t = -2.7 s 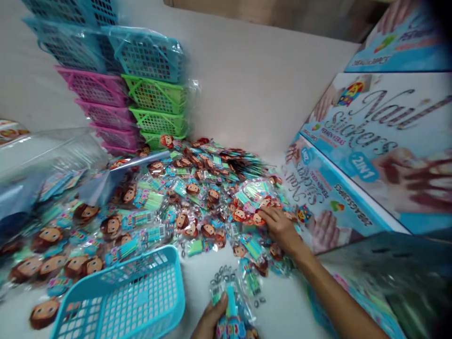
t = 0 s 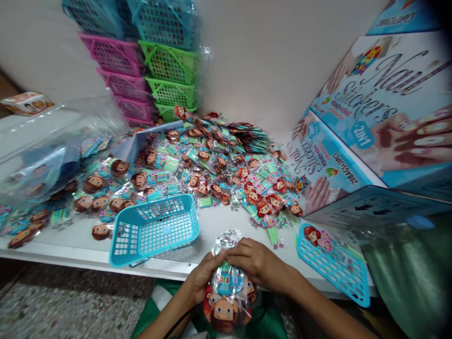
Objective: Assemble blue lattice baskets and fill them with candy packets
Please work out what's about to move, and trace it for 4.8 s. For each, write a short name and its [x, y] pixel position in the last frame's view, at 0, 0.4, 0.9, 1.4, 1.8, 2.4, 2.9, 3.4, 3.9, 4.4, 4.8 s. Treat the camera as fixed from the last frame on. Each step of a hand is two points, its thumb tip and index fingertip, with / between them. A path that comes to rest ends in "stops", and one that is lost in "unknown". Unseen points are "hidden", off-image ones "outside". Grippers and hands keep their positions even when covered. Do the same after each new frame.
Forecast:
stack of candy packets: [229, 287] [224, 277] [228, 265] [224, 265] [228, 260] [228, 268] [227, 268] [228, 268] [230, 274] [230, 280] [230, 284]
right hand: [239, 260]/[225, 258] [243, 189]/[240, 187] [230, 227]/[229, 225] [235, 192]/[233, 194] [233, 221]/[239, 231] [238, 213]/[238, 210] [247, 219]/[252, 218] [257, 195]/[259, 202] [266, 232]/[262, 231] [249, 267]/[236, 262] [265, 237]/[270, 227]

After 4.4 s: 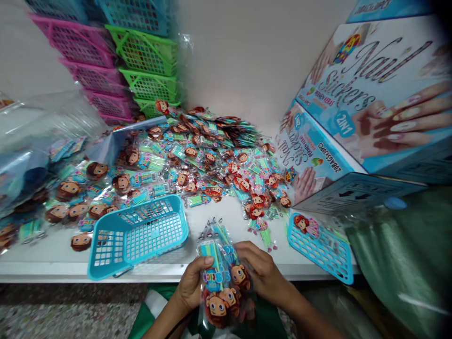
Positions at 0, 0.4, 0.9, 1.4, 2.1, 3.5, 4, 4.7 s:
stack of candy packets: [222, 279] [223, 282] [221, 275] [220, 268] [223, 256] [215, 279] [216, 266] [217, 260]
left hand: [216, 260]/[228, 254] [217, 262]/[226, 247] [209, 257]/[227, 248] [211, 255]/[227, 246] [210, 241]/[223, 232] [204, 263]/[220, 252] [207, 253]/[222, 242] [208, 248]/[222, 242]
right hand: [240, 264]/[228, 260] [256, 231]/[261, 220] [250, 252]/[236, 251] [211, 173]/[213, 169] [249, 235]/[249, 240] [229, 231]/[224, 224] [228, 236]/[239, 251] [228, 185]/[223, 183]

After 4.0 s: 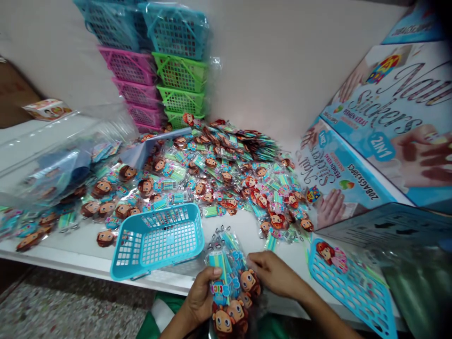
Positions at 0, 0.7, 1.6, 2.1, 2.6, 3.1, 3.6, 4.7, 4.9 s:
stack of candy packets: [231, 285] [232, 279] [234, 284] [239, 287] [238, 288] [238, 290] [234, 314] [246, 263] [248, 263]
left hand: [222, 269]/[237, 260] [223, 264]/[238, 260] [225, 266]/[239, 259] [228, 267]/[242, 260] [229, 266]/[241, 258] [226, 272]/[241, 262] [234, 295]/[244, 273] [252, 292]/[235, 247] [245, 288]/[217, 242]
right hand: [245, 254]/[255, 272] [247, 199]/[241, 196] [268, 230]/[274, 222] [273, 219]/[280, 216] [273, 218]/[278, 218] [264, 270]/[266, 276] [253, 287]/[253, 251] [259, 286]/[248, 236] [266, 279]/[244, 240]

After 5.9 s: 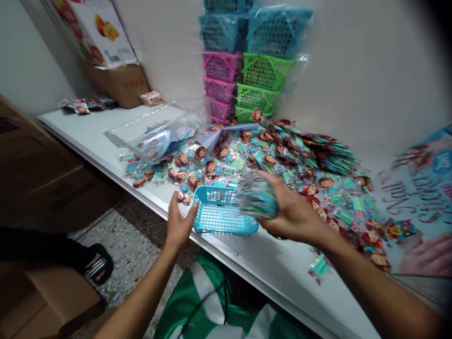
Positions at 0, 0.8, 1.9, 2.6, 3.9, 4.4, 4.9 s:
stack of candy packets: [256, 196] [228, 208] [226, 209] [227, 214] [219, 210] stops
left hand: [195, 206]/[179, 191] [201, 208]/[202, 196] [219, 220]/[211, 184] [215, 223]/[218, 180] [202, 199]/[206, 186] [233, 213]/[237, 199] [306, 250]/[306, 229]
right hand: [262, 217]/[259, 173] [221, 206]/[208, 195] [222, 212]/[213, 195] [225, 216]/[216, 205] [237, 207]/[232, 194] [286, 180]/[291, 175] [306, 244]/[305, 246]

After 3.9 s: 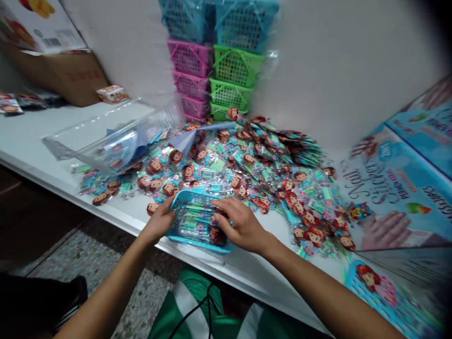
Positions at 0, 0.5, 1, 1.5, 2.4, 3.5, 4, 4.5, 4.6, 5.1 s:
stack of candy packets: hidden hidden [278, 242] [262, 269] [270, 258] [262, 257] [273, 250] [260, 250] [259, 249] [262, 271]
left hand: [180, 212]/[184, 195] [213, 229]/[216, 212] [289, 251]/[288, 228] [275, 251]/[266, 250] [257, 224]/[271, 228] [270, 241]/[264, 236] [265, 227]/[270, 227] unknown
right hand: [218, 218]/[211, 204] [266, 179]/[270, 174] [289, 243]/[287, 245] [257, 176]/[261, 169] [288, 229]/[276, 228] [282, 191]/[279, 197] [280, 230]/[283, 235] [269, 267]/[266, 266] [265, 276]/[259, 270] [271, 228]/[267, 229]

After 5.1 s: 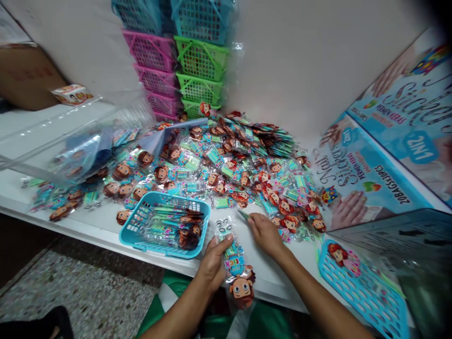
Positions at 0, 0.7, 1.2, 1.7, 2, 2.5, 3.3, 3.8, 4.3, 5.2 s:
stack of candy packets: [236, 266] [242, 267] [240, 256] [242, 266] [248, 268] [244, 265] [239, 268] [236, 266] [236, 270] [233, 270]
left hand: [235, 236]/[233, 231] [244, 238]/[244, 236] [236, 224]/[247, 235] [243, 237]/[246, 237] [246, 235]/[249, 236] [242, 238]/[244, 236] [231, 235]/[239, 230] [230, 234]/[238, 228] [231, 239]/[238, 233] [232, 239]/[241, 235]
right hand: [247, 222]/[245, 223] [276, 191]/[272, 189] [249, 285]/[237, 278] [302, 211]/[298, 205] [280, 233]/[274, 237] [284, 202]/[284, 202] [243, 203]/[244, 209] [249, 192]/[245, 192] [238, 210]/[235, 207] [242, 228]/[240, 238]

